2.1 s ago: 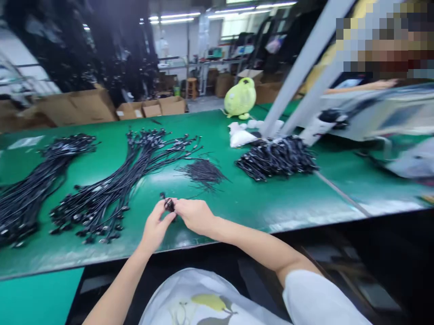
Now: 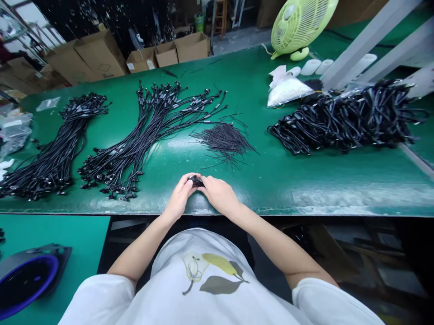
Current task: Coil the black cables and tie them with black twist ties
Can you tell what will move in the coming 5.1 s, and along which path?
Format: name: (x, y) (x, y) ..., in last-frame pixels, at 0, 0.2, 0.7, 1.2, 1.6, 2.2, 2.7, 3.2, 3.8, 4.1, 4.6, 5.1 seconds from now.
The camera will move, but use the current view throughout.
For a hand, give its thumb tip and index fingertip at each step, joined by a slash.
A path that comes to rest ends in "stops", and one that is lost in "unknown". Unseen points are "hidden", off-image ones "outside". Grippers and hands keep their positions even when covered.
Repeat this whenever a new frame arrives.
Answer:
black cable: (196, 181) (199, 183) (198, 182) (199, 189) (216, 178) (268, 141) (276, 147) stops
black cable: hidden hidden hidden hidden hidden hidden (108, 121) (121, 141) (151, 78) (188, 86) (202, 167) (195, 171)
left hand: (192, 179)/(197, 175) (192, 182)/(198, 176) (195, 181)/(202, 173) (196, 188)/(206, 178) (199, 196)/(200, 178) (135, 180)/(135, 171) (101, 144)/(107, 142) (95, 156)/(102, 152) (113, 148)/(121, 152) (139, 172)/(142, 177) (175, 177)/(182, 179) (169, 183)/(179, 189)
right hand: (198, 189)/(199, 182) (201, 189)/(199, 184) (200, 189)/(197, 183) (196, 193)/(196, 186) (218, 180)/(220, 180) (262, 143)/(268, 129) (243, 155)/(240, 150) (145, 135)/(149, 137) (200, 72)/(203, 72) (265, 77)/(269, 76) (230, 189)/(235, 191) (227, 173)/(222, 175)

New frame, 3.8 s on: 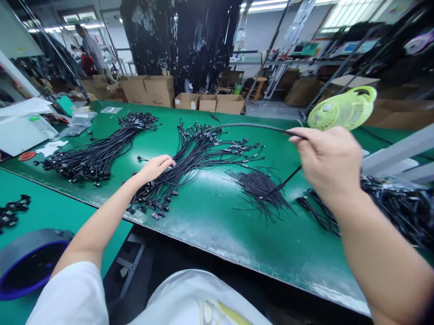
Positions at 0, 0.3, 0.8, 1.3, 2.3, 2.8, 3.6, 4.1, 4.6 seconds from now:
black cable: (237, 125) (270, 141) (253, 209) (250, 210) (246, 226) (240, 215) (235, 237) (235, 267) (229, 288)
left hand: (170, 162)/(173, 167) (197, 192)/(197, 198) (234, 210)/(237, 214) (231, 214)/(232, 223) (245, 234)/(243, 240) (238, 224)/(236, 239) (249, 251)/(245, 252) (236, 283)/(239, 281) (230, 299)/(234, 299)
right hand: (292, 137)/(285, 135) (342, 156)/(339, 154) (276, 242)/(280, 247) (281, 224)/(270, 224) (255, 233)/(251, 237) (257, 212)/(247, 222) (258, 229)/(246, 220) (243, 263)/(241, 263) (239, 284)/(238, 286)

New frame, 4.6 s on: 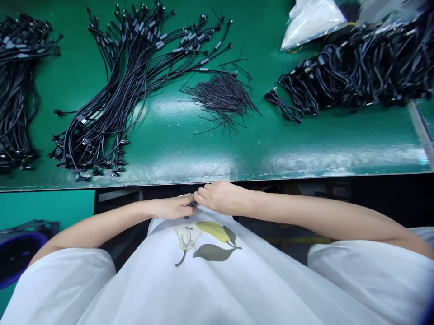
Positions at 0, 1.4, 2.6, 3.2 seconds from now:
black cable: (193, 206) (194, 209) (198, 200) (198, 190)
left hand: (193, 214)/(197, 212) (198, 208)/(199, 211) (200, 201)/(196, 210) (199, 191)/(195, 200)

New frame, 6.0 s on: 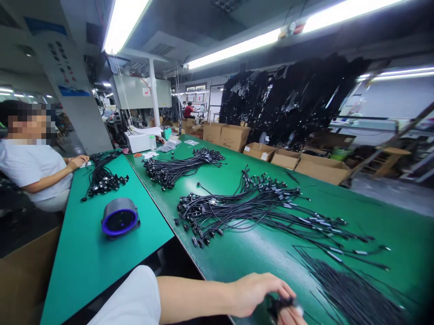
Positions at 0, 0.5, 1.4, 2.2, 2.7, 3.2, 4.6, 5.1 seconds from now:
black cable: (279, 305) (275, 318) hidden outside outside hidden hidden hidden
black cable: hidden hidden hidden hidden hidden hidden (286, 202) (279, 290)
left hand: (283, 295)/(295, 312) (290, 295)/outside unknown

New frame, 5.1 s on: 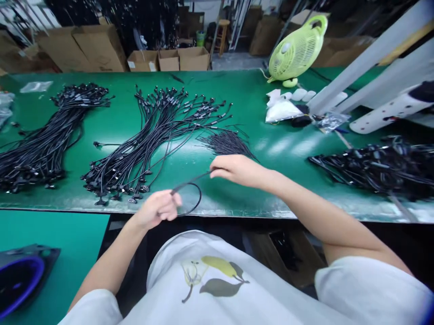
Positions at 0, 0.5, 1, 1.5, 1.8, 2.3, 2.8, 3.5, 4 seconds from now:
black cable: (193, 183) (186, 188) (196, 185) (198, 196) (203, 215) (204, 220) (206, 220) (205, 183) (209, 185)
black twist tie: hidden hidden hidden hidden hidden hidden hidden (260, 156) (208, 194)
left hand: (171, 194)/(178, 203) (181, 185)/(187, 184) (192, 182)/(197, 193) (206, 207)/(201, 218) (211, 225)/(210, 235) (207, 220)/(203, 226) (211, 222)/(207, 231) (207, 190)/(204, 196) (210, 191)/(211, 189)
right hand: (211, 174)/(213, 173) (209, 219)/(215, 223) (205, 174)/(204, 183) (206, 186)/(194, 189) (205, 196)/(198, 203) (205, 224)/(209, 219) (205, 228)/(210, 221) (261, 157)/(258, 158) (212, 195)/(209, 197)

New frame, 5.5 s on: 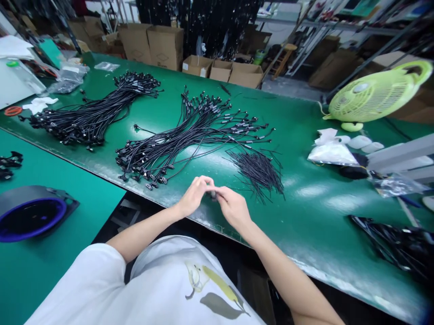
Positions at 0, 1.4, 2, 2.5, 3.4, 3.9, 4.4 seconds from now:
black cable: (213, 193) (242, 207) (377, 226) (362, 220) hidden hidden hidden
black cable: hidden hidden hidden (198, 149) (192, 156) (168, 148) (187, 178)
left hand: (207, 184)/(219, 196) (238, 218)/(236, 224) (221, 216)/(220, 215) (175, 170)/(174, 165) (138, 194)/(136, 205) (99, 188)/(100, 198) (145, 182)/(143, 187)
right hand: (217, 192)/(215, 199) (234, 205)/(223, 211) (386, 223)/(388, 233) (351, 226)/(364, 205) (228, 122)/(230, 128) (218, 145)/(219, 151) (218, 194)/(224, 199)

